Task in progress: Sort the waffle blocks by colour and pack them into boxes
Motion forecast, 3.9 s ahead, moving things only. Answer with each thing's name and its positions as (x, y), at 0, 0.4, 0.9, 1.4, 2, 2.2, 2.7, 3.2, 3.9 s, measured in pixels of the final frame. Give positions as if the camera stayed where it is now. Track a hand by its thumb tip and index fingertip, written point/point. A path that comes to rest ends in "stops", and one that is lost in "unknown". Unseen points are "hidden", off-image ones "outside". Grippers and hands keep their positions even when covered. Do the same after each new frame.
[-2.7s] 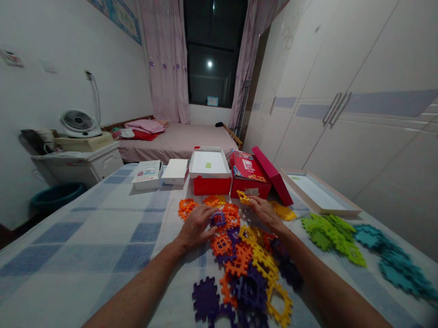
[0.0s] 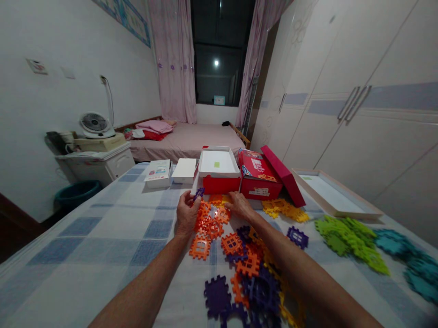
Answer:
purple lattice waffle block: (198, 193) (199, 195) (201, 195) (215, 200) (233, 208) (242, 203) (248, 205) stops
yellow waffle block: (219, 199) (222, 198) (219, 201) (277, 200) (279, 207) hidden hidden hidden hidden
yellow waffle block: hidden hidden hidden (260, 234) (260, 234) (260, 234) (262, 231) (264, 234) (276, 205)
left hand: (200, 196)/(192, 192) (200, 196)/(193, 191) (203, 198)/(195, 191) (215, 208)/(210, 193) (226, 219)/(226, 201) (218, 210)/(220, 199) (210, 206)/(214, 200) stops
right hand: (227, 203)/(227, 196) (222, 204)/(224, 200) (225, 204)/(221, 192) (280, 199)/(277, 191) (234, 209)/(232, 208) (248, 207)/(246, 198) (264, 227)/(264, 227) (271, 239)/(266, 231) (285, 211)/(284, 203)

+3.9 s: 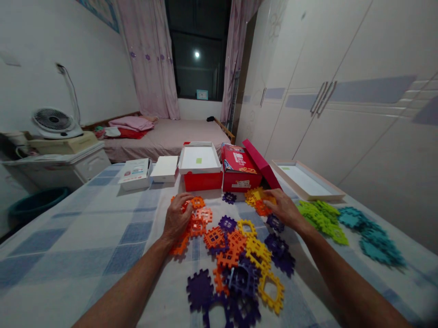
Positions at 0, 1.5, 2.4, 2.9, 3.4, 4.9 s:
purple window waffle block: (275, 223) (275, 223) (279, 222) (282, 221) hidden (284, 253)
left hand: (190, 204)/(194, 199) (180, 197)/(188, 197) (184, 198)/(192, 201) stops
right hand: (264, 200)/(263, 194) (217, 199)/(213, 195) (274, 213)/(276, 217) (281, 220)/(279, 217) unknown

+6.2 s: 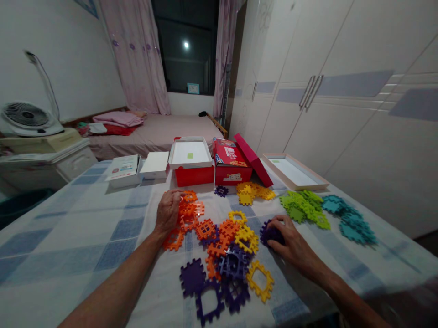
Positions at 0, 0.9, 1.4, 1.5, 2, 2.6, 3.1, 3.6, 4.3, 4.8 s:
purple window waffle block: (271, 233) (227, 196) stops
orange window waffle block: (205, 230) (205, 230) (202, 219) (201, 216) (198, 206) hidden hidden hidden hidden hidden
purple frame waffle block: hidden (211, 236) (211, 236) (211, 236) (211, 236) (211, 230) (207, 220) (208, 223) stops
yellow frame waffle block: (237, 218) hidden hidden hidden hidden hidden (242, 225) (257, 212) (265, 197) hidden
left hand: (178, 193)/(185, 196) (180, 194)/(187, 197) (214, 232)/(218, 222) (209, 224)/(212, 216) (207, 220)/(207, 217) (206, 224)/(213, 219) (205, 216)/(210, 209) (204, 220)/(210, 213) stops
right hand: (272, 238)/(269, 232) (224, 220)/(220, 212) (230, 224)/(227, 223) (226, 217)/(223, 214) (212, 197)/(209, 195) (232, 227)/(228, 218) (243, 223)/(237, 217) (258, 204)/(256, 209) (246, 234)/(249, 225) (257, 245)/(245, 228)

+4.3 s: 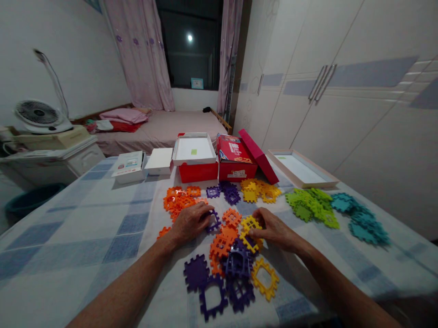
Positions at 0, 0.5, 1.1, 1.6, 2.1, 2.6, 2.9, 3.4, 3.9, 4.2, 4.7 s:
yellow arch-frame waffle block: (264, 278) (264, 278) (264, 278) (264, 278) (264, 278) (262, 279) (270, 265) hidden hidden hidden hidden
purple frame waffle block: (213, 221) (212, 222) (212, 222) (213, 221) (213, 221) (213, 220) (213, 221) (209, 208) (209, 209) (208, 209) (182, 188)
yellow frame waffle block: (250, 233) (252, 239) (246, 237) (260, 226) (270, 198) (269, 197) (269, 197) hidden hidden hidden hidden
orange lattice waffle block: (232, 219) (232, 219) (232, 219) (232, 219) (232, 219) (232, 219) (232, 219) (232, 219) (228, 217) (225, 225) (221, 207)
left hand: (208, 216)/(214, 211) (208, 216)/(213, 211) (208, 216)/(214, 211) (209, 216)/(214, 211) (208, 216)/(214, 211) (209, 216)/(214, 212) (208, 216)/(214, 211) (206, 206)/(209, 200) (206, 206)/(209, 200) (206, 206)/(209, 200) (181, 187)/(181, 181)
right hand: (249, 231)/(253, 222) (260, 242)/(248, 225) (255, 254)/(239, 224) (262, 221)/(260, 216) (269, 190)/(270, 190) (273, 291)/(264, 264) (276, 272)/(268, 250) (246, 206)/(246, 197) (230, 212)/(233, 214) (229, 227)/(230, 222) (224, 208)/(226, 211)

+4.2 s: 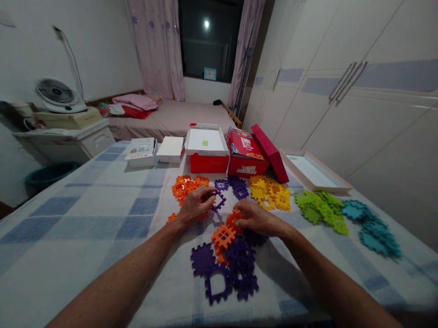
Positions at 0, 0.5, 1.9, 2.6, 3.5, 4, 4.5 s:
solid purple waffle block: (203, 259) (203, 259) (203, 259) (203, 259) (219, 226) (239, 185) (239, 195)
purple frame waffle block: (218, 200) (194, 177) hidden hidden hidden hidden hidden
orange lattice waffle block: (235, 218) (233, 200) hidden hidden hidden hidden hidden
orange window waffle block: (224, 236) (224, 236) (223, 234) (212, 217) hidden hidden hidden
solid orange waffle block: (237, 223) (237, 223) (236, 224) (240, 211) (203, 200) stops
solid purple waffle block: hidden hidden hidden (231, 244) (231, 244) (231, 244) (247, 219)
left hand: (215, 197)/(218, 192) (193, 176)/(193, 170) (233, 234)/(236, 222) (225, 205)/(224, 198) (194, 182)/(198, 177) (234, 237)/(238, 231) (235, 232)/(237, 226)
right hand: (237, 220)/(238, 215) (233, 202)/(235, 205) (242, 220)/(239, 218) (243, 209)/(244, 213) (221, 233)/(214, 226) (236, 191)/(235, 178) (249, 220)/(243, 218)

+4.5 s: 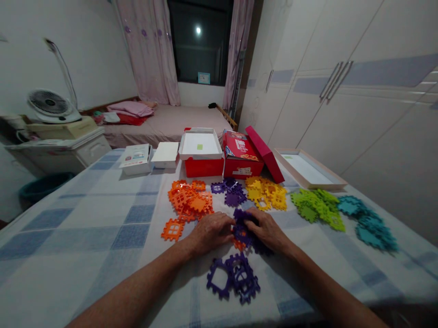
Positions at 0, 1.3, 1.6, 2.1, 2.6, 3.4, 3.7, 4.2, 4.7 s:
solid purple waffle block: (244, 221) (250, 202) (233, 187) hidden hidden hidden hidden hidden hidden
orange window waffle block: (240, 243) (240, 243) (237, 241) (212, 216) (188, 192) hidden hidden hidden hidden
solid purple waffle block: (257, 240) (257, 240) (257, 240) (255, 233) (262, 235) (255, 246) (251, 268) (252, 225) (227, 195)
left hand: (232, 235)/(234, 229) (228, 237)/(230, 238) (235, 258)/(236, 234) (235, 232)/(238, 223) (190, 188)/(195, 183) (177, 185)/(180, 186) stops
right hand: (245, 222)/(240, 220) (249, 203)/(246, 195) (239, 187)/(238, 180) (258, 243)/(249, 224) (257, 233)/(258, 230) (251, 250)/(251, 248) (250, 275)/(246, 269) (248, 222)/(247, 214) (232, 196)/(230, 189)

